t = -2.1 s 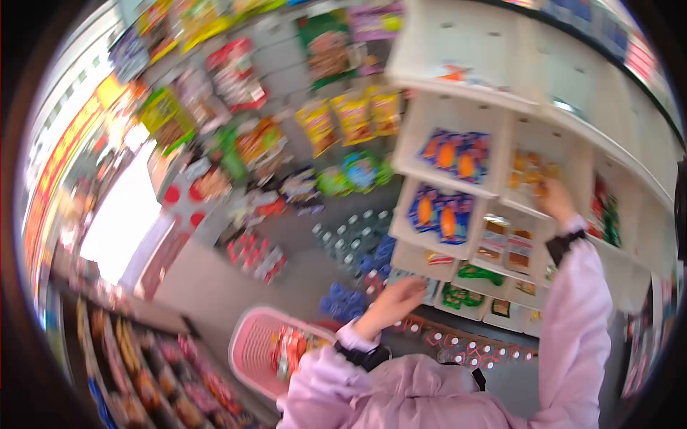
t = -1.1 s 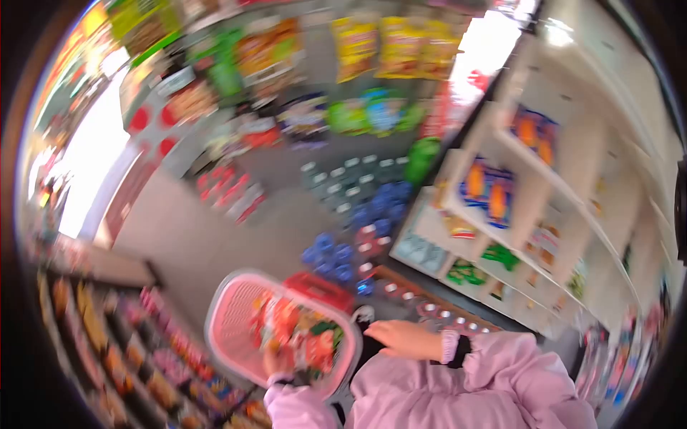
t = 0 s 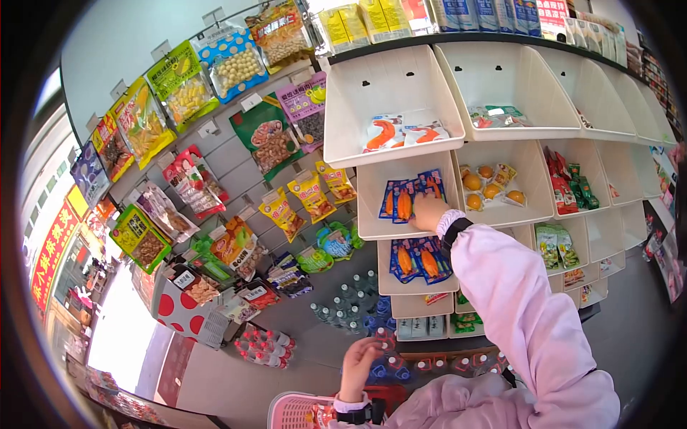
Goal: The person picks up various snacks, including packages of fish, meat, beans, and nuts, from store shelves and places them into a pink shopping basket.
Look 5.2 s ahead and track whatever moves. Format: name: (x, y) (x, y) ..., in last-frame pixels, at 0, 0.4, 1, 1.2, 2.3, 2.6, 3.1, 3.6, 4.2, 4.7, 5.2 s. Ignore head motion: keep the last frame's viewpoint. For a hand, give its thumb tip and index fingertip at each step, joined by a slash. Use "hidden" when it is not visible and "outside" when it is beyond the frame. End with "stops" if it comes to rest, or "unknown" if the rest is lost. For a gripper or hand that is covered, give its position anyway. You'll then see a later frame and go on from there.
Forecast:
blue packet with orange fish snack: (432, 190) (430, 191) (422, 201) (428, 224) (336, 416) (324, 428) stops
blue packet with orange fish snack: (404, 204) (404, 204) (404, 204) (404, 204) (404, 204) (404, 204) (404, 204) (404, 204) (394, 207) (393, 198) (398, 281)
left hand: (373, 349)/(374, 340) (379, 352)/(381, 344) (406, 296)/(414, 289) (417, 248)/(432, 243) (337, 423)/(339, 418) outside outside (334, 348)/(333, 342) (368, 321)/(371, 313) (357, 340)/(359, 332) (361, 349)/(377, 344)
right hand: (412, 222)/(421, 198) (417, 220)/(426, 198) (423, 220)/(426, 198) (435, 231)/(426, 196) (343, 419)/(343, 418) (340, 425)/(342, 419) (364, 355)/(358, 352) (409, 214)/(410, 200) (390, 205)/(388, 201) (382, 201)/(380, 198) (405, 293)/(400, 280)

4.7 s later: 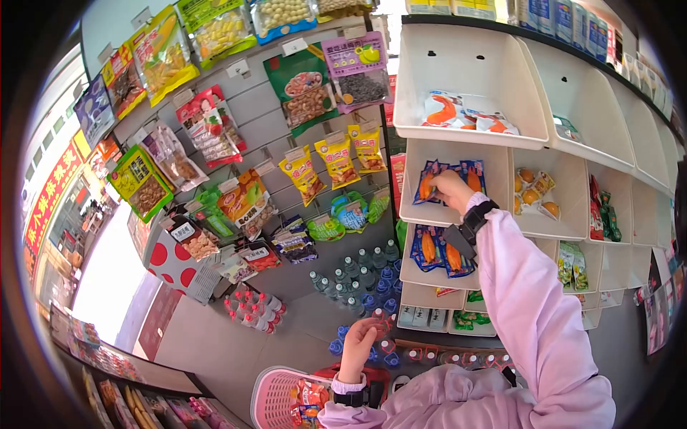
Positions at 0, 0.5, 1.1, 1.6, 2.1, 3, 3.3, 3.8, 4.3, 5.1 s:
blue packet with orange fish snack: (434, 180) (429, 272) (343, 405) (347, 400) stops
blue packet with orange fish snack: (453, 256) (453, 256) (453, 256) (453, 256) (452, 250) (375, 378) (342, 419) (329, 424) stops
left hand: (375, 328)/(378, 320) (379, 340)/(395, 335) (342, 410)/(340, 404) (339, 409)/(336, 406) (348, 378)/(348, 371) (367, 387)/(372, 379) (341, 423)/(340, 417) (335, 425)/(338, 422) (419, 371)/(418, 363) (441, 397)/(440, 388)
right hand: (427, 182)/(424, 178) (443, 289)/(438, 273) (360, 409)/(351, 401) (404, 357)/(398, 350) (443, 270)/(460, 246) (376, 390)/(369, 366) (361, 416)/(347, 400) (444, 366)/(438, 354) (510, 280)/(513, 274) (538, 288)/(532, 282)

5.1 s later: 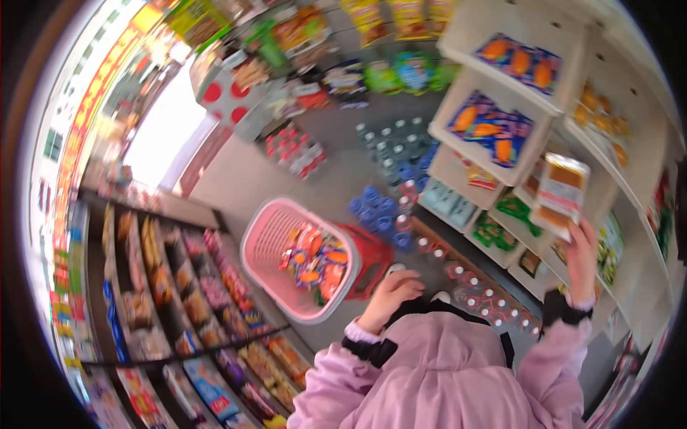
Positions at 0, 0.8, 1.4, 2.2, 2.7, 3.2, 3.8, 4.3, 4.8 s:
clear packet of brown snack with silver-red label: (560, 194) (316, 268) (291, 251) stops
clear packet of brown snack with silver-red label: hidden hidden hidden (576, 197) (572, 194) (581, 201) (423, 230) (322, 271) (326, 256)
left hand: (412, 286)/(418, 275) (308, 276)/(313, 272) (299, 274)/(299, 272) (441, 236)/(447, 229) (449, 256)/(454, 249) (466, 259)/(472, 251) (429, 244)/(434, 237) (316, 282)/(320, 273) (323, 264)/(325, 256)
right hand: (574, 224)/(570, 214) (317, 264)/(315, 261) (341, 271)/(340, 268) (548, 215)/(555, 201) (554, 204)/(577, 188) (587, 214)/(588, 211) (433, 277)/(431, 262) (335, 264)/(337, 269) (355, 255)/(354, 250)

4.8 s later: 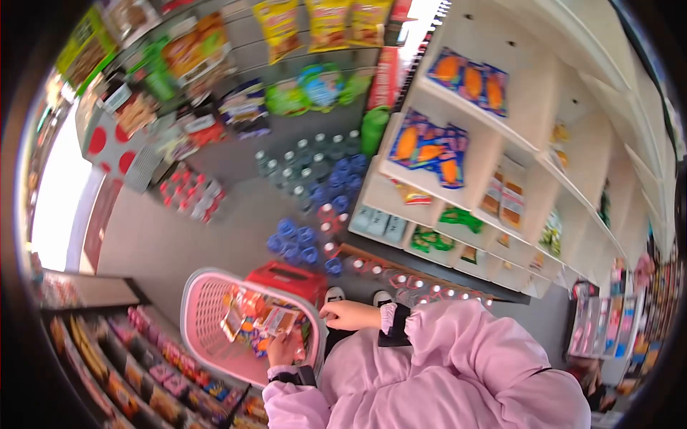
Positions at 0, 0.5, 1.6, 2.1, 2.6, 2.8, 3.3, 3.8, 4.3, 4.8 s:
clear packet of brown snack with silver-red label: (512, 204) (512, 204) (526, 256) (338, 328) (269, 345) (246, 333) stops
green and white bean packet: (558, 235) (558, 235) (558, 235) (558, 235) (558, 235) (558, 235) (558, 235) (560, 231) (551, 227) (460, 298)
left hand: (284, 334)/(280, 323) (297, 347)/(293, 338) (441, 328)/(440, 312) (341, 350)/(341, 337) (281, 354)/(281, 348) (277, 355)/(277, 350) (376, 310)/(374, 297) (518, 282)/(517, 273) (485, 296)/(480, 287) (434, 316)/(437, 311)
right hand: (329, 324)/(323, 317) (503, 224)/(506, 212) (544, 253)/(544, 249) (374, 374)/(369, 368) (370, 335)/(370, 327) (402, 309)/(398, 301) (513, 255)/(511, 245) (556, 237)/(561, 235) (562, 234)/(561, 232) (480, 297)/(483, 294)

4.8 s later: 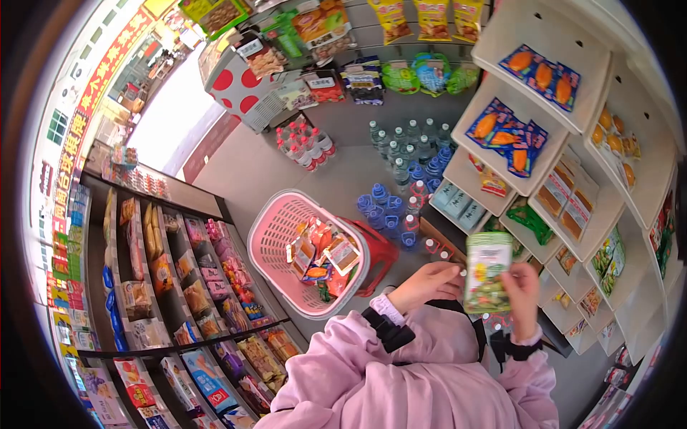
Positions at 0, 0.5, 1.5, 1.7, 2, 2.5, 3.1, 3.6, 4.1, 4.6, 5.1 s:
green and white bean packet: (488, 272) (314, 283) (312, 276) stops
green and white bean packet: hidden hidden (627, 286) (623, 273) (625, 273) (519, 304) (336, 263) (338, 251) stops
green and white bean packet: hidden hidden hidden hidden hidden hidden hidden (629, 273) (619, 261) (612, 278) (395, 292)
left hand: (453, 269)/(461, 272) (305, 289)/(308, 283) (419, 286)/(425, 278) (481, 308)/(488, 299) (491, 313)/(496, 304) (498, 308)/(507, 301) (336, 277)/(337, 269) (337, 266)/(342, 264) (404, 284)/(408, 276) (422, 283)/(428, 275) (373, 288)/(388, 284)
right hand: (504, 275)/(509, 274) (325, 292)/(327, 273) (597, 283)/(608, 279) (602, 283)/(616, 282) (618, 290)/(621, 289) (533, 321)/(537, 317) (367, 316)/(361, 302) (560, 283)/(572, 271) (604, 262)/(614, 259) (611, 297)/(617, 284) (417, 297)/(412, 282)

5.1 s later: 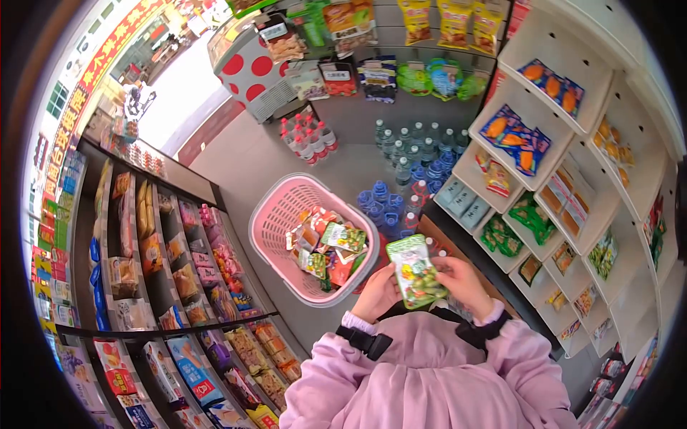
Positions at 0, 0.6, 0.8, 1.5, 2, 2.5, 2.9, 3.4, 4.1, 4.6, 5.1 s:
green and white bean packet: (415, 271) (309, 251) (305, 239) (305, 239) (305, 239) (305, 239) (305, 239) hidden hidden hidden hidden
green and white bean packet: hidden hidden (615, 249) (617, 256) (622, 261) (537, 268) (344, 243) (327, 227) hidden hidden hidden
left hand: (394, 266)/(409, 264) (310, 255)/(313, 252) (313, 251)/(317, 250) (470, 265)/(473, 257) (487, 277)/(491, 271) (502, 279)/(511, 284) (348, 258)/(354, 251) (324, 228)/(325, 228) (533, 304)/(534, 295) (580, 334)/(581, 328) (571, 330)/(572, 324)
right hand: (437, 277)/(432, 262) (368, 282)/(367, 265) (428, 281)/(432, 265) (600, 263)/(610, 266) (620, 273)/(623, 272) (555, 276)/(554, 268) (363, 293)/(353, 275) (404, 307)/(408, 297) (580, 349)/(584, 339) (628, 333)/(632, 332) (624, 326)/(628, 326)

